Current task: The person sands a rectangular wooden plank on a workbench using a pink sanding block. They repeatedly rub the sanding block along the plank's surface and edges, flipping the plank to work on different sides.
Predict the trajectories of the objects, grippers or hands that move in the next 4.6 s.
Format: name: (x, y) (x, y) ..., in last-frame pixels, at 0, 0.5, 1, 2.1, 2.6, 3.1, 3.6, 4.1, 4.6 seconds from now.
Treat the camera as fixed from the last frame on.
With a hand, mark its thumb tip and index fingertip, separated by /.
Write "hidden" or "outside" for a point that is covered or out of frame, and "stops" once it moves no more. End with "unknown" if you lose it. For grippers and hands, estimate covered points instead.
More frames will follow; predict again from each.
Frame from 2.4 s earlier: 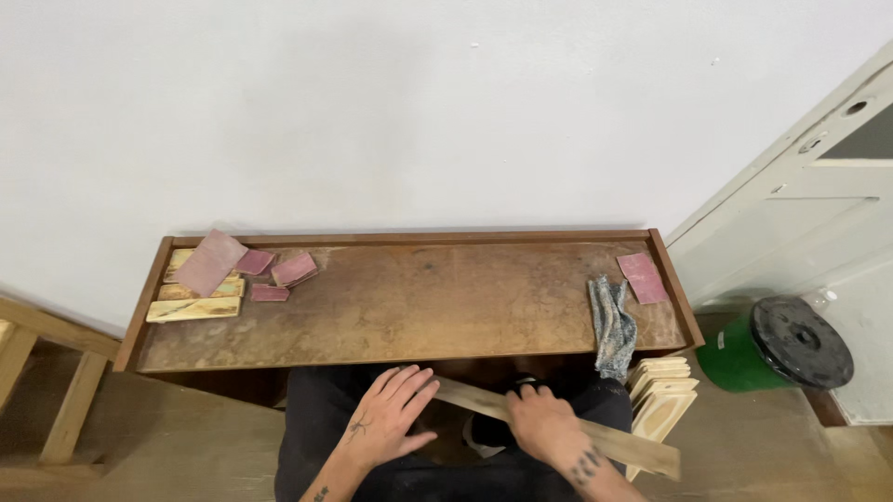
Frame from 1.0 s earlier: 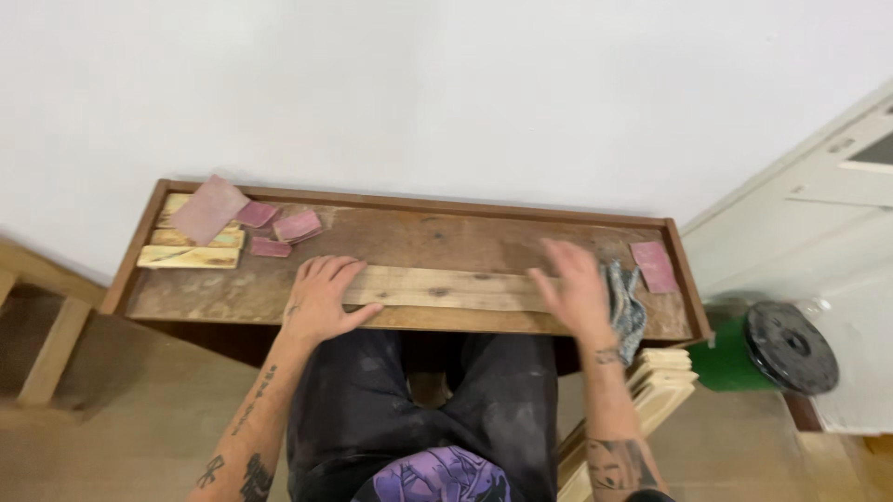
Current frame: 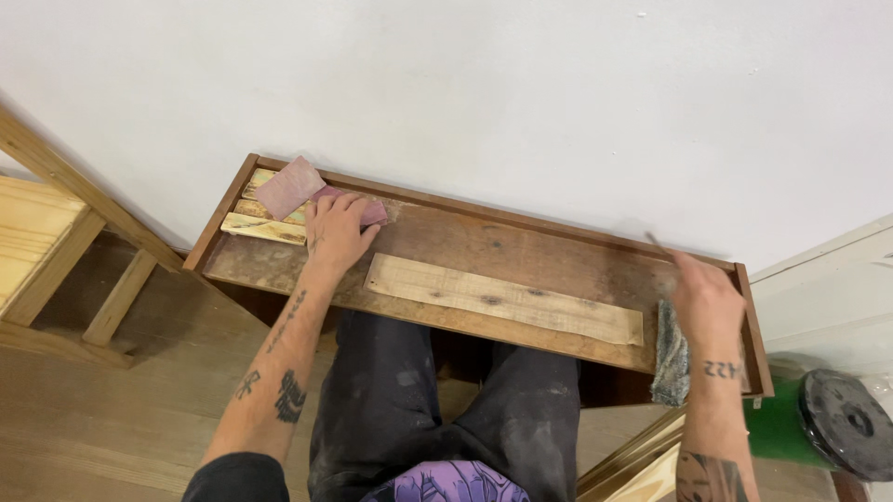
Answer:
folded pink sandpaper: (370, 212) (444, 209) (558, 295) (528, 284) (596, 296) (587, 303) hidden hidden hidden
pink sandpaper sheet: (660, 248) (622, 253) stops
left hand: (378, 226)/(367, 201) (459, 226)/(446, 191) (476, 312)/(472, 262) (461, 307)/(455, 271) (457, 308)/(454, 273) (458, 308)/(454, 273) (461, 309)/(454, 272) (460, 308)/(455, 272) (461, 297)/(456, 270)
right hand: (657, 270)/(671, 248) (559, 276)/(565, 245) (558, 306)/(559, 283) (518, 302)/(515, 281) (586, 313)/(586, 298) (582, 317)/(578, 301) (536, 325)/(528, 301) (475, 315)/(473, 294) (554, 317)/(555, 298)

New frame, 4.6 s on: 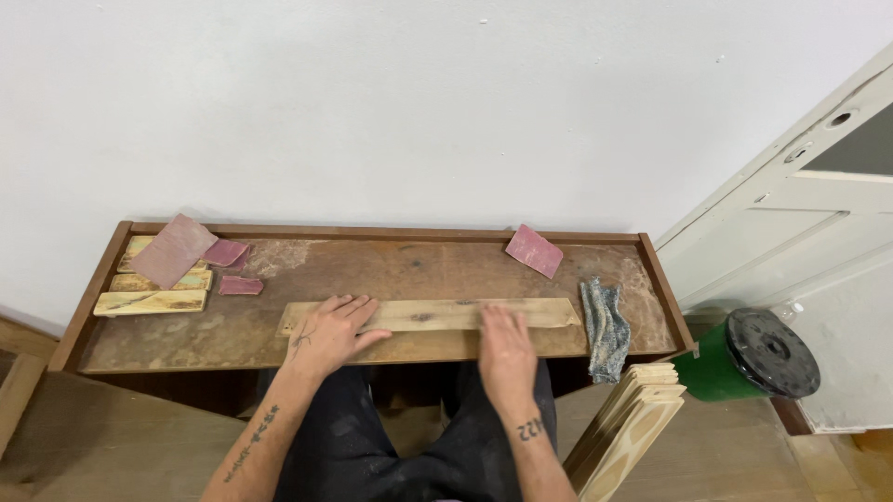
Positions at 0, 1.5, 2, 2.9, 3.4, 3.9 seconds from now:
folded pink sandpaper: hidden (550, 289) (460, 292) (476, 308) (523, 306) (513, 306)
left hand: (388, 329)/(378, 302) (383, 300)/(356, 307) (384, 306)/(358, 310) (403, 99)/(398, 33) unknown
right hand: (484, 328)/(480, 309) (540, 302)/(548, 282) (462, 309)/(456, 290) (474, 322)/(476, 307) (519, 316)/(522, 306) (503, 319)/(507, 303)

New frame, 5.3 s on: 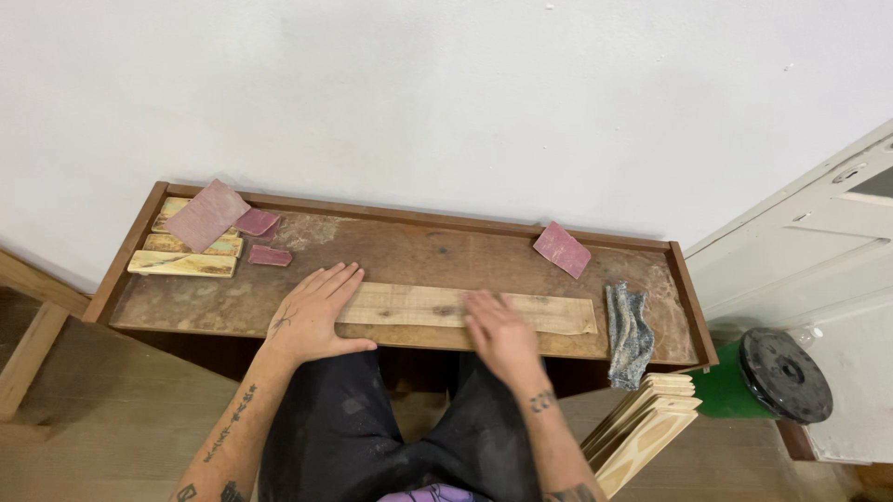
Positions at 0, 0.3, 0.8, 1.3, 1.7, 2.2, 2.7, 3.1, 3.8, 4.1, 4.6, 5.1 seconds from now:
long wooden plank: (449, 307) (450, 309) (456, 311) (433, 302) (442, 307) (435, 322) (442, 318) stops
folded pink sandpaper: (472, 300) (527, 302) (496, 298) (506, 294) (515, 291) (526, 286) (418, 307) (383, 292) (449, 316) (359, 311) (449, 340) (453, 316)
left hand: (373, 351)/(362, 276) (354, 344)/(349, 260) (345, 330)/(352, 265) (332, 314)/(315, 253) (335, 286)/(292, 260) (340, 299)/(327, 280) (416, 309)/(406, 296) (379, 299)/(378, 292) (453, 344)/(451, 310) (379, 339)/(365, 307) (465, 355)/(457, 315) (470, 350)/(466, 319)
right hand: (466, 320)/(460, 301) (519, 316)/(520, 299) (490, 318)/(490, 301) (528, 317)/(535, 302) (534, 313)/(537, 301) (535, 279)/(526, 276) (419, 292)/(415, 275) (458, 249)/(442, 248) (489, 225)/(482, 238) (490, 227)/(484, 234) (483, 232)/(480, 239) (481, 232)/(479, 240)

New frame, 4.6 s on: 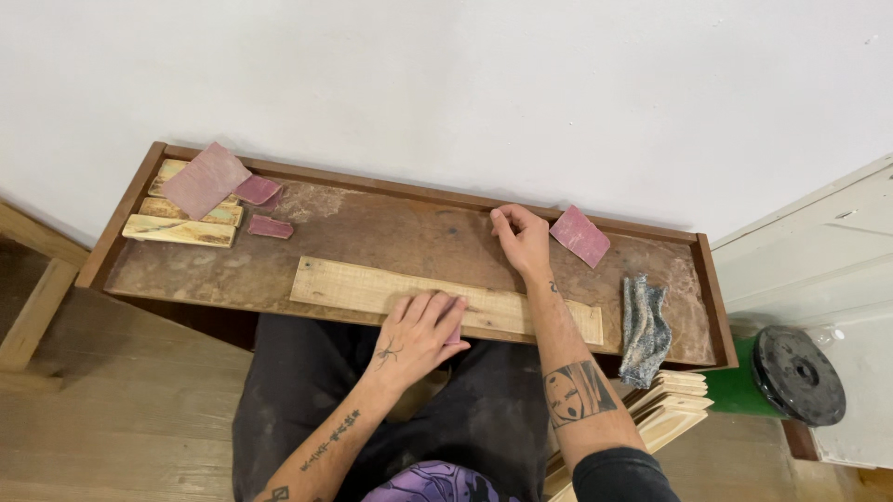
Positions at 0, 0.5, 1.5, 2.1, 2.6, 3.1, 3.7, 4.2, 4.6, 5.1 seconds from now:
folded pink sandpaper: (452, 326) (457, 301) hidden hidden (458, 299) (463, 301) (468, 304) (442, 300) hidden hidden
left hand: (467, 343)/(461, 300) (473, 337)/(471, 305) (472, 335)/(476, 309) (471, 316)/(473, 292) (477, 324)/(480, 295) (475, 321)/(479, 292) (483, 334)/(487, 308) (462, 326)/(462, 298) (443, 315)/(440, 290) (463, 305)/(459, 281)

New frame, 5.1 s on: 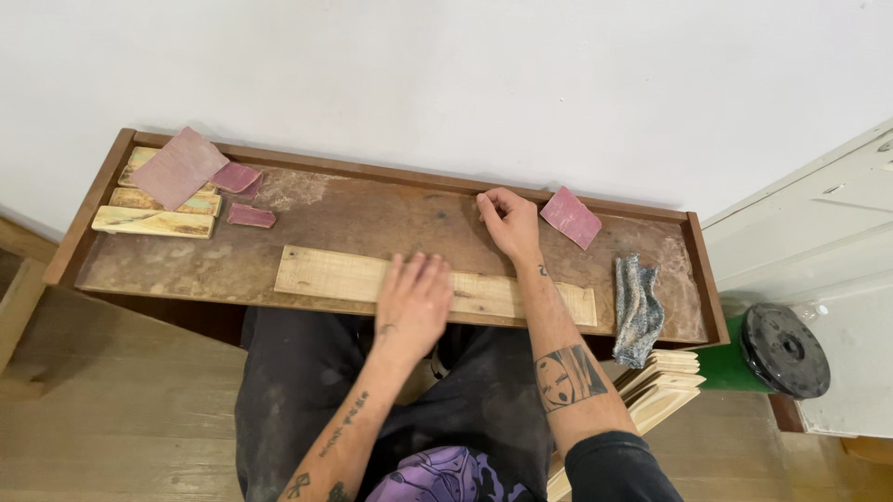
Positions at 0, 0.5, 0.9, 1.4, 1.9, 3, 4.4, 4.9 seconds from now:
left hand: (453, 289)/(448, 265) (417, 276)/(411, 254) (398, 276)/(392, 251) (380, 273)/(371, 248) (396, 284)/(370, 251) (430, 312)/(418, 273) (439, 314)/(420, 267) (446, 314)/(430, 269)

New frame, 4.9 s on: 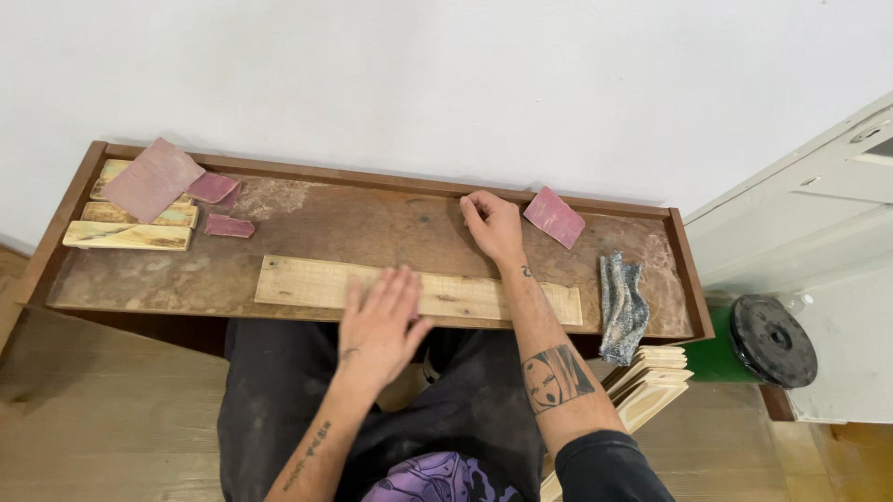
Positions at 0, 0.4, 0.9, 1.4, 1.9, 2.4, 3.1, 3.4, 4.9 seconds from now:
folded pink sandpaper: hidden hidden (423, 286) (411, 293) (372, 280) (332, 275) (439, 299) (321, 270) (444, 295)
left hand: (431, 318)/(414, 274) (459, 336)/(438, 283) (465, 340)/(434, 282) (449, 338)/(412, 285) (415, 327)/(382, 281) (406, 335)/(358, 272) (479, 367)/(453, 298) (392, 309)/(349, 264) (482, 361)/(457, 294)

